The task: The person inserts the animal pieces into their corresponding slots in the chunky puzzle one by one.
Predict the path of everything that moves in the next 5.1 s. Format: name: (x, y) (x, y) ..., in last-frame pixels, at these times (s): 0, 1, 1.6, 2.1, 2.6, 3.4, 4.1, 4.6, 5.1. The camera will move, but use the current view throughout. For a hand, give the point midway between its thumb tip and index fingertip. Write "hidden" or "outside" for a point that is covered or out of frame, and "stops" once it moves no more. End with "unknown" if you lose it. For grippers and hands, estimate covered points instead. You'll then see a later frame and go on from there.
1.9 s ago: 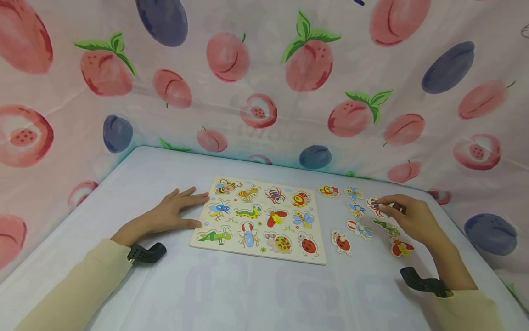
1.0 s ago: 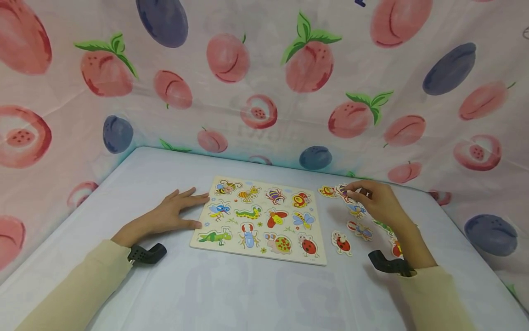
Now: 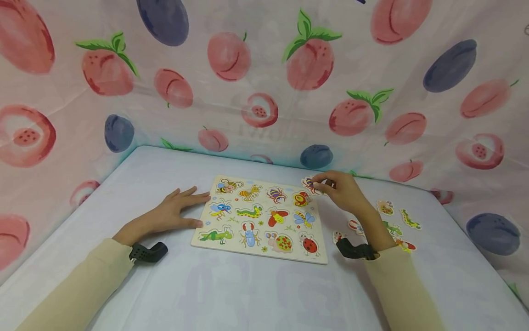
striped spider puzzle piece: (312, 184) (282, 185) (275, 190) stops
right hand: (314, 184) (283, 182) (278, 188) (277, 190) stops

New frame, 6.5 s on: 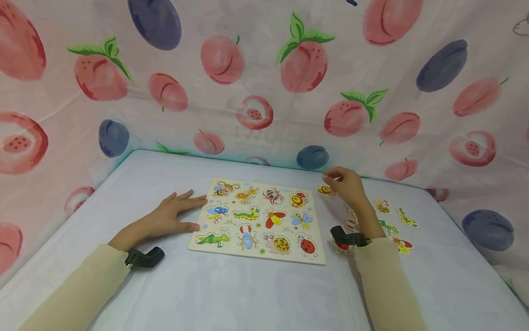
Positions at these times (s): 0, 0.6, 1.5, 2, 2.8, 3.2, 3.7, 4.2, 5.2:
yellow and red bug puzzle piece: (326, 190) (326, 190) (326, 190) (326, 190) (324, 188) (322, 187) (318, 185) (314, 187) (302, 194)
right hand: (324, 176) (330, 185) (329, 188) (328, 188) (328, 186) (325, 184) (321, 183) (317, 184) (305, 192)

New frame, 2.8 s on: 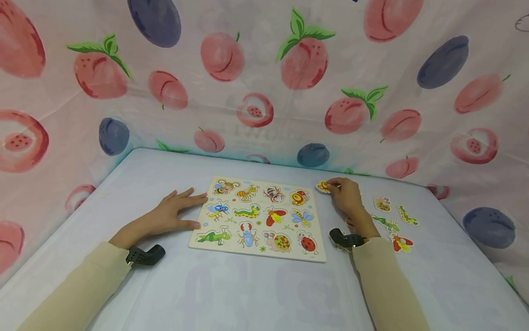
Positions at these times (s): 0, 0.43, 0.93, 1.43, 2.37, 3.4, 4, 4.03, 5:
yellow and red bug puzzle piece: (325, 187) (322, 185) (318, 184) (315, 185) (303, 192) (299, 196) stops
right hand: (328, 184) (325, 182) (321, 181) (317, 182) (305, 190) (301, 196) stops

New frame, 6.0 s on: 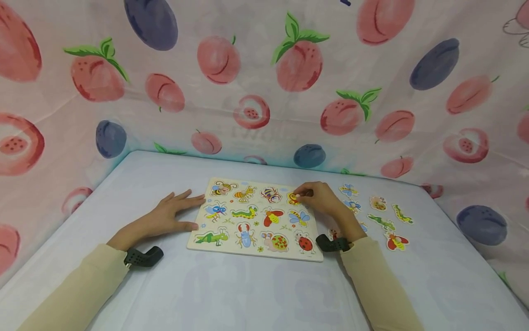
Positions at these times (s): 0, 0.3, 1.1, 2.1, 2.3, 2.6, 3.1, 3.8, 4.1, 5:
right hand: (296, 196) (300, 189) (312, 173) (345, 190) (349, 193) (351, 198) (351, 204) (351, 205) (351, 204) (347, 200)

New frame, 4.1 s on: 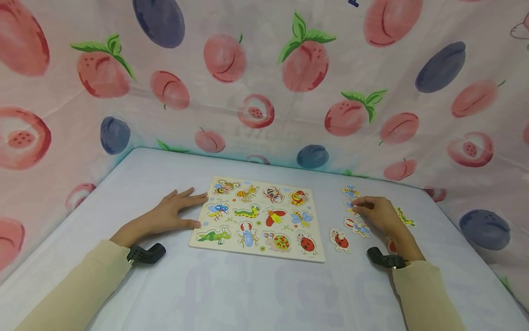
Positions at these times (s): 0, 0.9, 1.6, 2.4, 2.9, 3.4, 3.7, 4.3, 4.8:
blue fly puzzle piece: (351, 207) (349, 202) (335, 196) (316, 191) (303, 189) (287, 193) (276, 195) (266, 195) (255, 196)
right hand: (354, 206) (350, 201) (334, 194) (317, 190) (302, 187) (287, 191) (278, 194) (268, 194) (256, 195)

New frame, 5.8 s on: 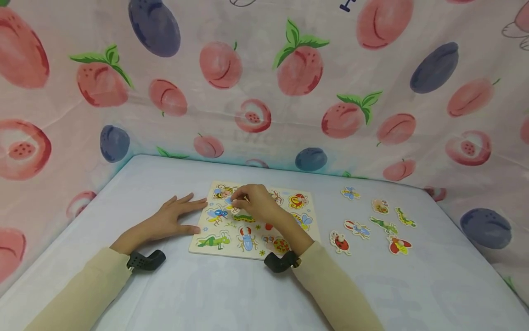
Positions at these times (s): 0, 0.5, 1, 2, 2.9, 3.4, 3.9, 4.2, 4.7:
blue fly puzzle piece: (231, 204) (222, 208) (215, 213) stops
right hand: (233, 203) (224, 205) (217, 210) (214, 213) (214, 215) (215, 215) (214, 214) (214, 214) (223, 206)

